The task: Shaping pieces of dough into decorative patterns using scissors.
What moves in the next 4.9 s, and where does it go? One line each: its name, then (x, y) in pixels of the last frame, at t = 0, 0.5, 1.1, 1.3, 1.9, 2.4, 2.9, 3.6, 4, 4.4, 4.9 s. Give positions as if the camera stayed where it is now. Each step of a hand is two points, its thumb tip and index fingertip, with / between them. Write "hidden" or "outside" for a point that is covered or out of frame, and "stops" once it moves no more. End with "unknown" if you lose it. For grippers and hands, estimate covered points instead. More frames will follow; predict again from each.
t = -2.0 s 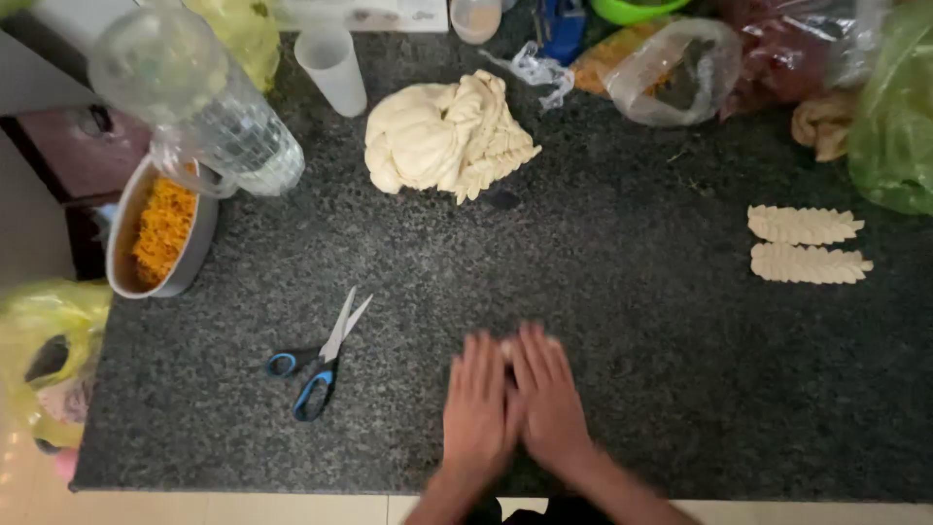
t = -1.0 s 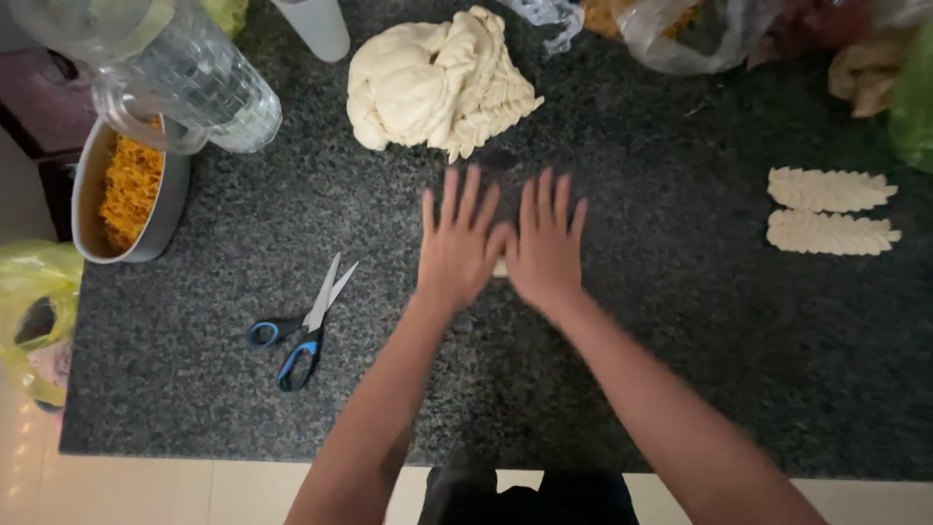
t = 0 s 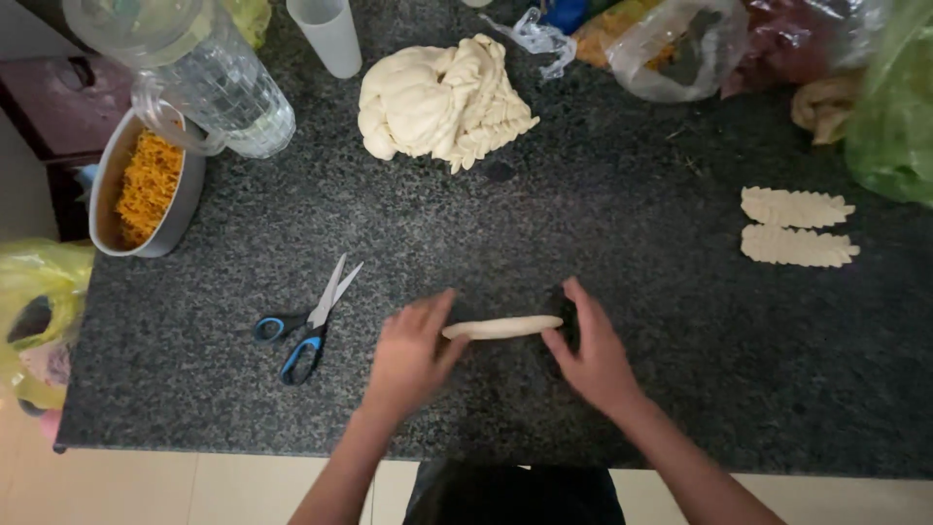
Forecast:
small rolled piece of dough: (501, 328) (506, 348) (478, 311) (471, 292) (471, 292) (472, 291) (472, 291) (472, 291) (472, 291) (472, 291) (483, 291)
scissors with blue and black handles: (316, 318) (316, 318) (316, 318) (316, 318) (316, 318) (327, 317) (329, 327) (360, 296) (450, 316) (463, 315) (477, 308)
left hand: (465, 339)/(451, 292) (482, 366)/(480, 345) (444, 334)/(446, 310) (437, 316)/(438, 291) (419, 316)/(428, 292) (317, 353)/(302, 320) (300, 355)/(304, 304) (344, 325)/(344, 305) (431, 300)/(436, 296) (453, 302)/(438, 302) (454, 294)/(446, 300)
right hand: (546, 331)/(570, 281) (535, 356)/(534, 351) (505, 329)/(504, 296) (494, 310)/(498, 289) (509, 300)/(510, 287) (521, 303)/(519, 267) (540, 288)/(536, 265) (548, 285)/(538, 277) (554, 283)/(543, 283) (543, 287)/(534, 288) (535, 292)/(528, 294)

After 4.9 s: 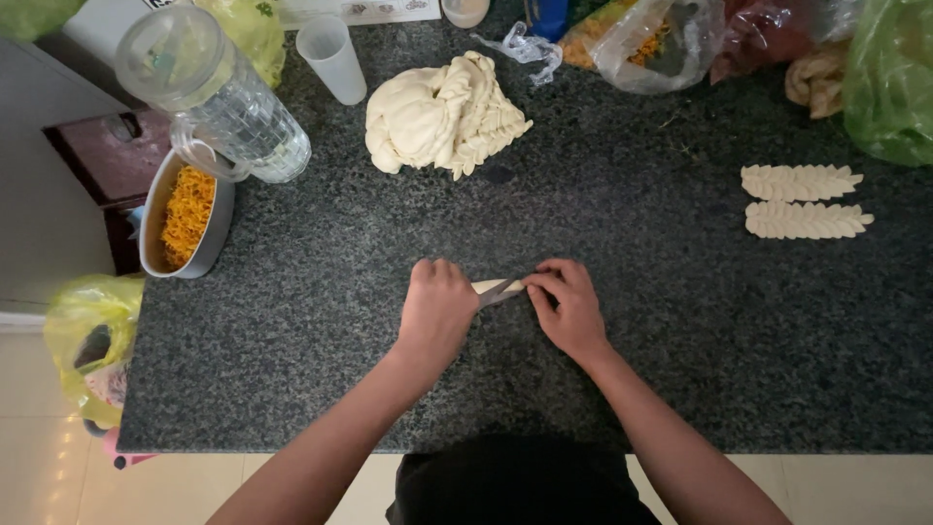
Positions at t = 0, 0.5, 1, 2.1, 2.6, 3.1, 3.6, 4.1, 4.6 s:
scissors with blue and black handles: (477, 302) (481, 307) (459, 315) (450, 312) (460, 304) (471, 302) (478, 305) (460, 309) (449, 312)
left hand: (453, 290)/(445, 295) (459, 302)/(453, 319) (424, 315)/(431, 325) (420, 310)/(427, 317) (447, 290)/(440, 285) (448, 291)/(440, 295) (458, 312)/(453, 319) (428, 308)/(434, 319) (416, 309)/(421, 322)
right hand: (531, 283)/(525, 286) (514, 292)/(516, 289) (535, 281)/(540, 271) (544, 287)/(542, 275) (529, 281)/(517, 279) (529, 284)/(516, 279) (510, 289)/(512, 280) (526, 269)/(533, 256) (514, 304)/(510, 268)

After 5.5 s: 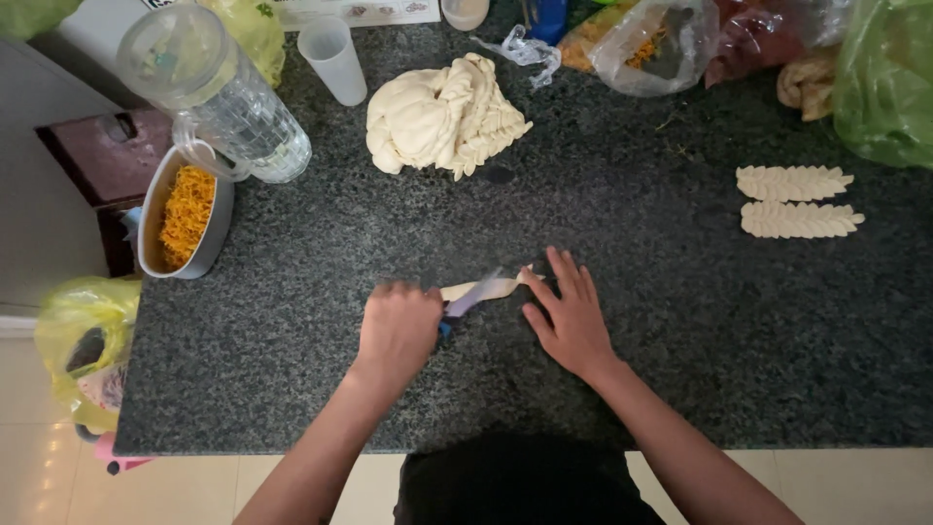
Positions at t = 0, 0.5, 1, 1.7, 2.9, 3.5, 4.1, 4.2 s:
scissors with blue and black handles: (449, 312) (470, 304) (477, 302) (480, 315) (452, 315) (462, 306) (467, 304) (469, 304)
left hand: (422, 302)/(423, 307) (449, 293)/(445, 292) (448, 296)/(441, 312) (447, 318)/(455, 329) (422, 315)/(427, 318) (443, 292)/(439, 288) (438, 299)/(433, 305) (436, 302)/(431, 311)
right hand: (523, 304)/(519, 270) (523, 294)/(513, 283) (517, 292)/(512, 272) (529, 286)/(536, 286) (550, 284)/(563, 268) (520, 287)/(510, 282) stops

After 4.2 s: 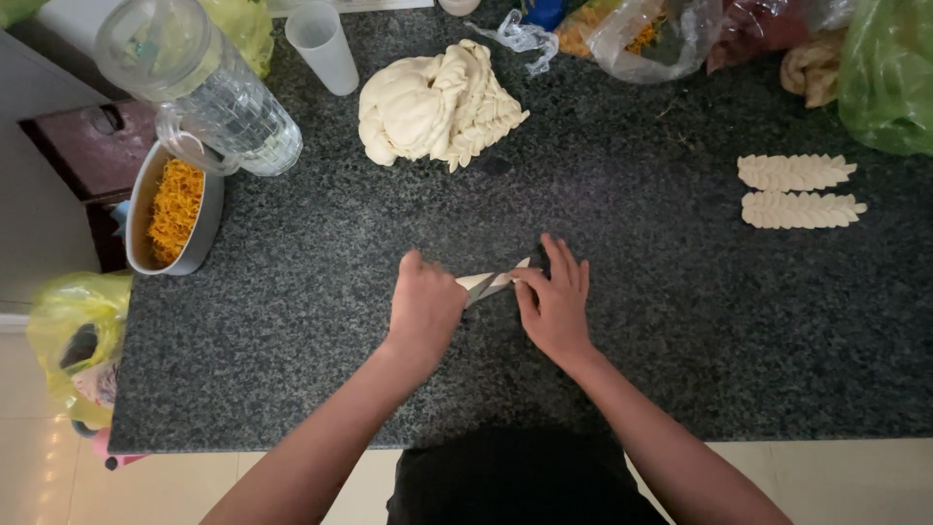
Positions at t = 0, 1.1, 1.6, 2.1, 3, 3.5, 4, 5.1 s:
scissors with blue and black handles: (468, 299) (441, 308) (438, 310) (437, 313) (460, 303) (464, 300) (471, 302) (474, 317)
left hand: (434, 297)/(429, 307) (404, 307)/(416, 319) (403, 310)/(410, 320) (403, 314)/(409, 326) (440, 290)/(434, 289) (437, 299)/(430, 304) (447, 304)/(440, 318) (440, 314)/(445, 332)
right hand: (519, 280)/(510, 274) (513, 278)/(506, 252) (505, 296)/(506, 261) (511, 297)/(511, 263) (516, 287)/(504, 278) (513, 287)/(505, 280) (499, 288)/(500, 278) (525, 289)/(534, 290)

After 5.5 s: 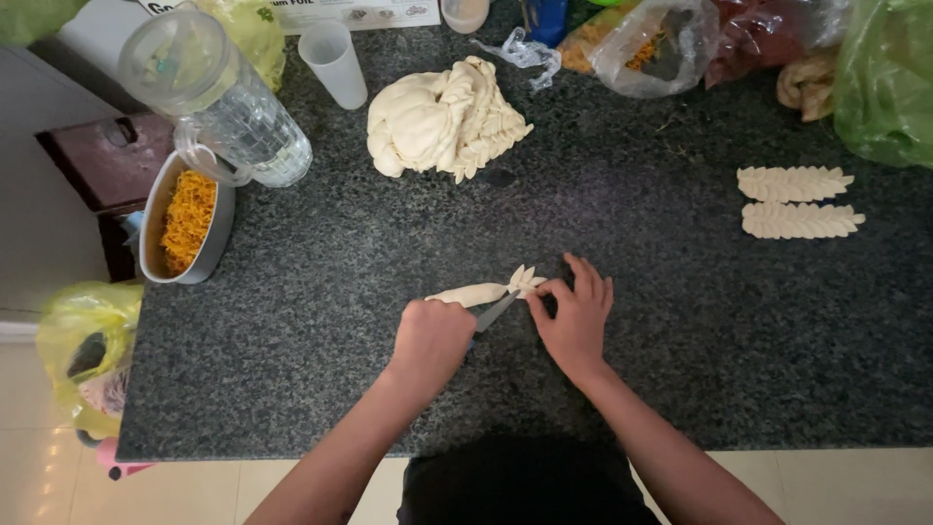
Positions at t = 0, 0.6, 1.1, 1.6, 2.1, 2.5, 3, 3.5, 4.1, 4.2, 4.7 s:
scissors with blue and black handles: (477, 324) (453, 312) (461, 307) (468, 309) (443, 314) (434, 314) (434, 315) (431, 314) (453, 308) (456, 306) (463, 308)
left hand: (444, 316)/(447, 333) (434, 298)/(426, 293) (439, 300)/(431, 296) (442, 309)/(439, 321) (408, 311)/(419, 328) (398, 314)/(407, 329) (397, 320)/(402, 331) (397, 310)/(407, 302) (427, 296)/(423, 296) (426, 302)/(424, 299) (437, 311)/(439, 322)
right hand: (530, 294)/(540, 296) (521, 288)/(508, 282) (514, 293)/(501, 286) (500, 301)/(501, 281) (510, 276)/(515, 266) (495, 293)/(490, 270) (502, 303)/(501, 268) (511, 297)/(505, 268) (507, 297)/(494, 284) (507, 295)/(494, 284) (488, 298)/(482, 281)

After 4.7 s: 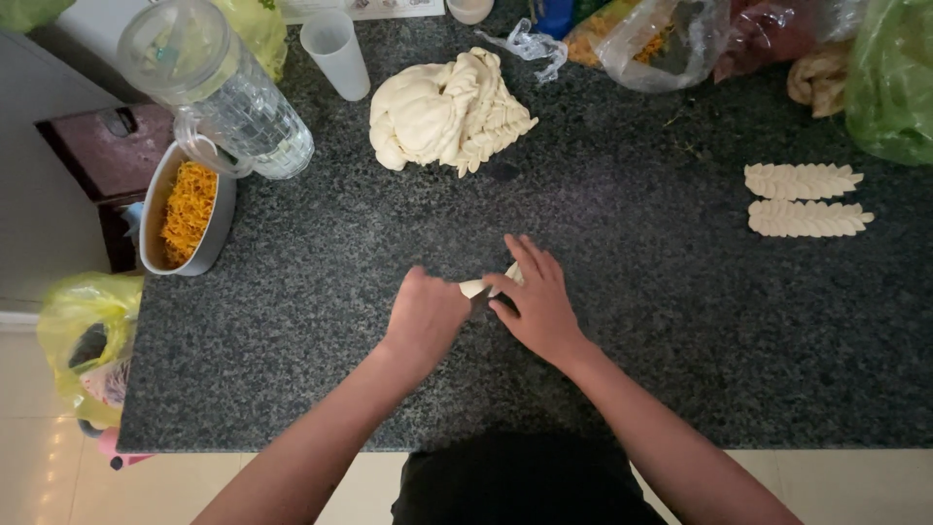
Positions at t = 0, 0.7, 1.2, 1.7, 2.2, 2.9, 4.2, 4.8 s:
scissors with blue and black handles: (466, 305) (466, 319) (465, 323) (466, 328) (437, 311) (452, 305) (460, 310) (436, 315)
left hand: (440, 307)/(442, 319) (431, 321)/(435, 330) (430, 321)/(434, 333) (432, 323)/(440, 328) (416, 291)/(418, 286) (428, 292)/(420, 293) (434, 316)/(437, 326) (399, 314)/(409, 326)
right hand: (492, 295)/(485, 278) (517, 291)/(524, 290) (526, 295)/(538, 293) (526, 294)/(542, 286) (512, 287)/(499, 279) (505, 289)/(494, 287) (490, 303)/(496, 288) (506, 277)/(508, 251)

